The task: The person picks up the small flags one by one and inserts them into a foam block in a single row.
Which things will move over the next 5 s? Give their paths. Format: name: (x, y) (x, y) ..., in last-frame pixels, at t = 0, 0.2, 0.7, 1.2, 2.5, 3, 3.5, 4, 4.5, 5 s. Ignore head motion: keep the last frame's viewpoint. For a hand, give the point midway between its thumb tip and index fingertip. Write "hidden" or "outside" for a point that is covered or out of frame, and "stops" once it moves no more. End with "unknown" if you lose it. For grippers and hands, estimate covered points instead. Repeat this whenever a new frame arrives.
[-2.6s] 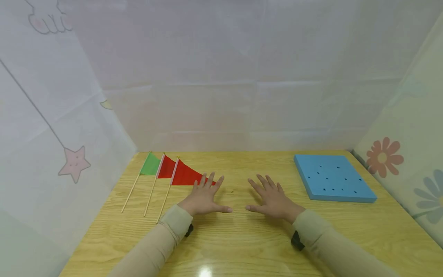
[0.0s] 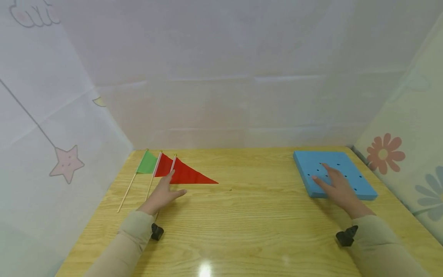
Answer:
red triangular flag on a stick: (183, 175) (183, 175) (183, 175) (183, 175) (183, 175) (183, 175) (182, 175) (182, 175) (182, 168) (176, 159)
blue foam block with holes: (333, 175) (333, 175) (333, 175) (333, 175) (333, 175) (333, 175) (333, 175) (332, 175) (326, 174) (313, 175)
left hand: (183, 181) (181, 181) (179, 182) (179, 187) (169, 190) (164, 190) (163, 200) (164, 201) (169, 195) (169, 186)
right hand: (323, 170) (334, 170) (372, 172) (387, 182) (383, 186) (382, 187) (381, 188) (377, 188) (370, 188) (351, 187)

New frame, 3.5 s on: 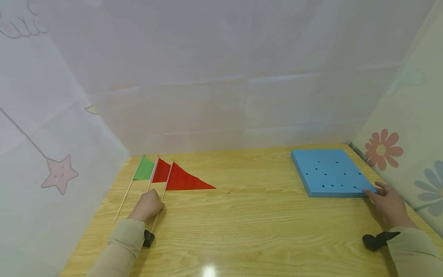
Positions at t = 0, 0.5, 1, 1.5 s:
red triangular flag on a stick: (179, 180) (179, 180) (178, 172) (172, 164)
blue foam block with holes: (332, 173) (331, 173) (325, 173) (311, 175)
left hand: (161, 206) (162, 207) (166, 200) (166, 191)
right hand: (380, 185) (377, 185) (369, 185) (350, 185)

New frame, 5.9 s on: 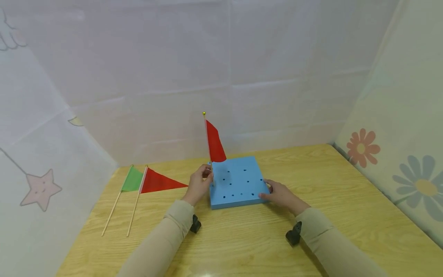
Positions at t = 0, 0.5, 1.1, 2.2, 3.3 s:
left hand: (217, 173) (214, 171) (196, 174) (167, 184) (139, 197)

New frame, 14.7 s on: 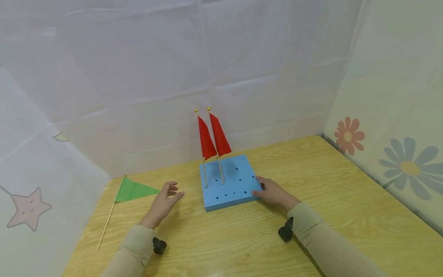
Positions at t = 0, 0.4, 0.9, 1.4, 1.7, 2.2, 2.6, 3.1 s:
left hand: (184, 188) (180, 192) (169, 192) (155, 196) (150, 198) (134, 201) (119, 207) (105, 220)

